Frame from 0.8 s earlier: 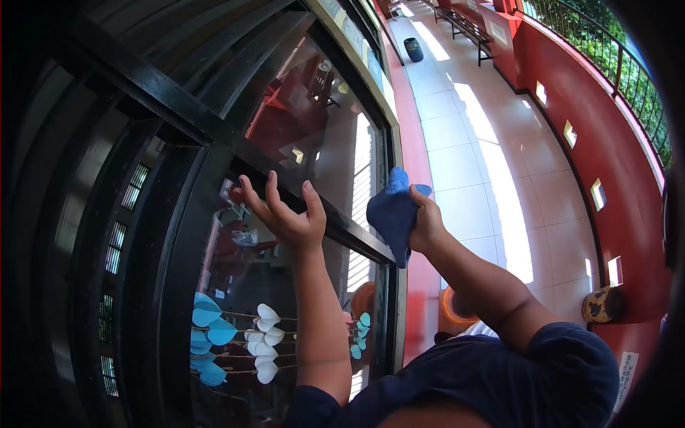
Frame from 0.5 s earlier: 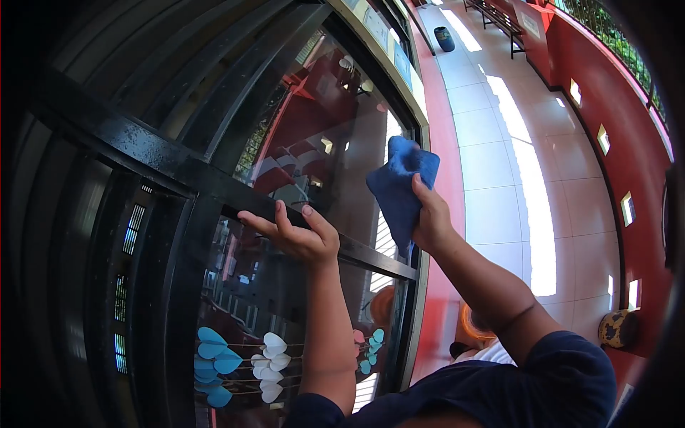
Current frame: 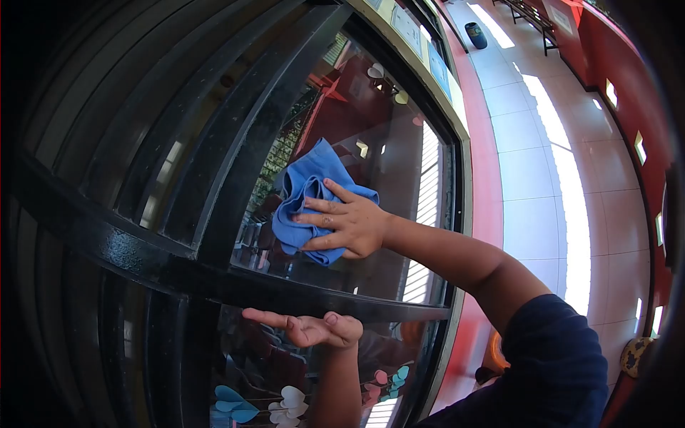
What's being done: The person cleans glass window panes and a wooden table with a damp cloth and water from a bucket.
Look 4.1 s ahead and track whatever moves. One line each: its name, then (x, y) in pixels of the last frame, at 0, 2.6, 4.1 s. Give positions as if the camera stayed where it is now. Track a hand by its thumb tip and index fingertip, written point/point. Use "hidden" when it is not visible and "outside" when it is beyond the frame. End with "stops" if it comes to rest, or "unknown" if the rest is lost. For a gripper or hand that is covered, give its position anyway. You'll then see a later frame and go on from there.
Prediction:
blue cleaning cloth: (316, 198) (359, 33) (396, 76)
left hand: (321, 313)/(282, 311) (322, 283)/(293, 267) (332, 290)/(335, 270)
right hand: (334, 250)/(304, 247) (356, 31)/(360, 28) (388, 89)/(391, 80)

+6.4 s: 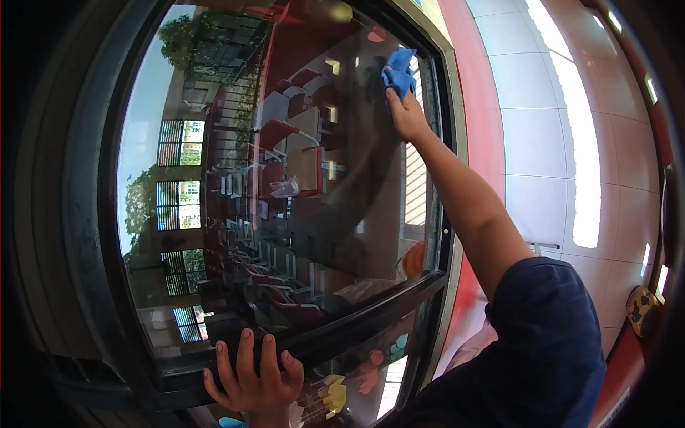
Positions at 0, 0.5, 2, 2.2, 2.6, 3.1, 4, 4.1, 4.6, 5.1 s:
blue cleaning cloth: (399, 73) (308, 179) (432, 171) (331, 246) (150, 148) (132, 212) (384, 296) (357, 324) (396, 227) (420, 133)
left hand: (277, 354)/(264, 341) (281, 357)/(267, 342) (279, 369)/(269, 357) (284, 374)/(272, 373) (283, 373)/(273, 382) (283, 379)/(274, 386) (287, 388)/(278, 382) stops
right hand: (393, 97)/(391, 83) (338, 227)/(311, 207) (417, 189)/(418, 174) (346, 302)/(317, 290) (133, 199)/(130, 155) (140, 258)/(135, 219) (398, 335)/(375, 325) (381, 360)/(353, 362) (386, 271)/(375, 248) (409, 158)/(414, 138)

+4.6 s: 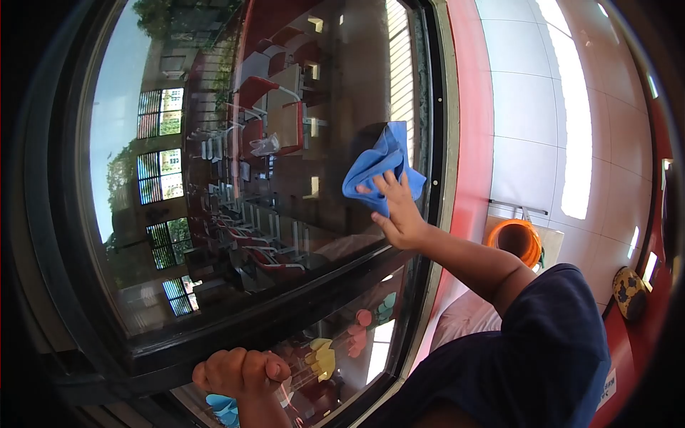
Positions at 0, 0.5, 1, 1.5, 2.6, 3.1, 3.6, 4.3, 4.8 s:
blue cleaning cloth: (383, 171) (409, 76) outside (353, 179) (90, 242) (356, 245) (486, 304) (339, 401) (335, 406)
left hand: (265, 361)/(256, 357) (260, 361)/(253, 360) (258, 358)/(251, 358) (259, 362)/(252, 361) (262, 353)/(252, 366) (284, 388)/(260, 369) (291, 425)/(273, 407) (376, 412)/(358, 381) (337, 404)/(353, 381)
right hand: (372, 221)/(359, 194) (396, 101)/(402, 81) (347, 26)/(337, 2) (353, 217)/(331, 191) (135, 299)/(111, 277) (369, 280)/(361, 273) (494, 296)/(486, 282) (357, 420)/(361, 407) outside/(332, 422)

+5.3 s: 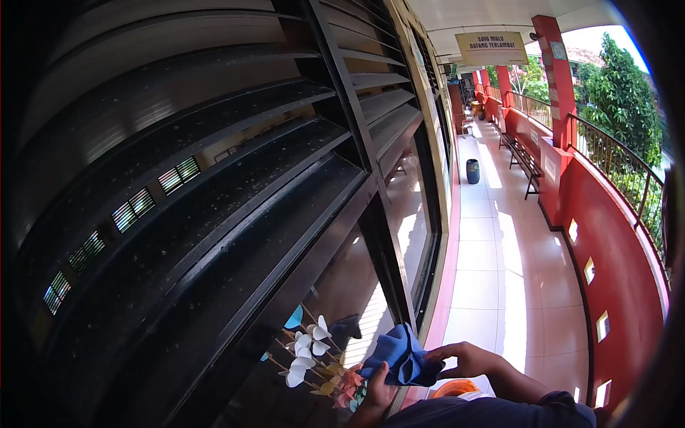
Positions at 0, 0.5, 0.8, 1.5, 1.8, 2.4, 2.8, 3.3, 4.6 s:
blue cleaning cloth: (401, 357) (408, 351) (441, 356) (462, 337) (452, 337) (443, 349) (461, 355) (507, 378) (467, 419)
left hand: (383, 360)/(397, 349) (393, 339)/(398, 334) (466, 336)/(465, 331) (458, 328)/(457, 324) (436, 329)/(441, 327) (450, 321)/(454, 319) (432, 319)/(426, 310) (486, 373)/(494, 346) (474, 418)/(478, 408)
right hand: (438, 377)/(424, 357) (459, 359)/(458, 350) (480, 348)/(481, 318) (502, 324)/(508, 292) (495, 321)/(496, 293) (473, 358)/(474, 342) (511, 332)/(512, 330) (501, 364)/(499, 361) (484, 406)/(486, 404)

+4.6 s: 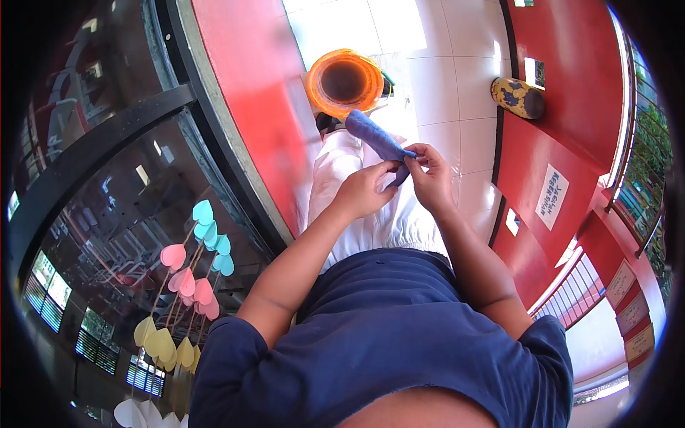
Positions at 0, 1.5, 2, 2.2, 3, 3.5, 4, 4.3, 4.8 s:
blue cleaning cloth: (380, 142) (433, 141) (405, 142) (414, 117) (388, 129) (349, 86) stops
left hand: (396, 190)/(395, 162) (340, 160)/(336, 156) (329, 157)/(325, 153) (333, 151)/(329, 147) (345, 129)/(329, 116) (347, 120)/(334, 111) (346, 122)/(337, 115) (345, 125)/(332, 115) (351, 129)/(329, 119)
right hand: (405, 160)/(406, 153) (442, 143)/(442, 140) (410, 133)/(407, 133) (412, 127)/(410, 122) (389, 121)/(383, 119) (395, 105)/(400, 96) (391, 125)/(406, 102) (391, 127)/(406, 103) (392, 131)/(407, 107)

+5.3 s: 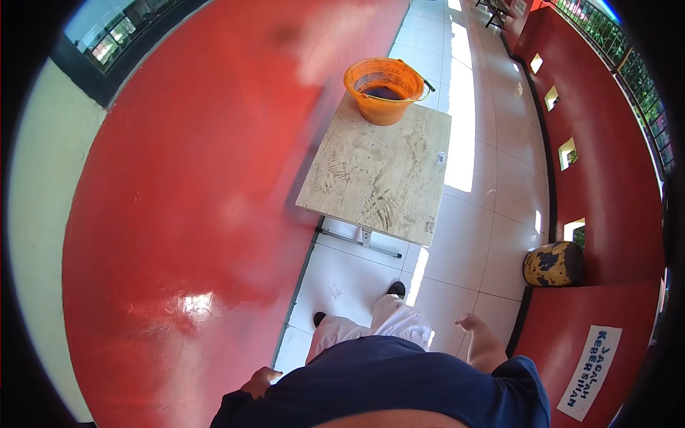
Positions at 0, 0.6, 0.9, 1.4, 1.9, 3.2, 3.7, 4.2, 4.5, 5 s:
left hand: (282, 372)/(269, 367) (306, 315)/(301, 302) (338, 359)/(329, 353) (357, 334)/(345, 326) (343, 281)/(332, 283) (343, 206)/(347, 214) (342, 205)/(351, 211) (342, 203)/(349, 212) (384, 246)/(368, 231) (384, 251)/(369, 247)
right hand: (455, 324)/(461, 318) (460, 372)/(468, 365) (477, 362)/(481, 352) (474, 345)/(475, 338) (482, 286)/(484, 284) (423, 204)/(432, 199) (427, 190)/(443, 190) (429, 190)/(443, 191) (439, 204)/(443, 205) (475, 240)/(475, 235)

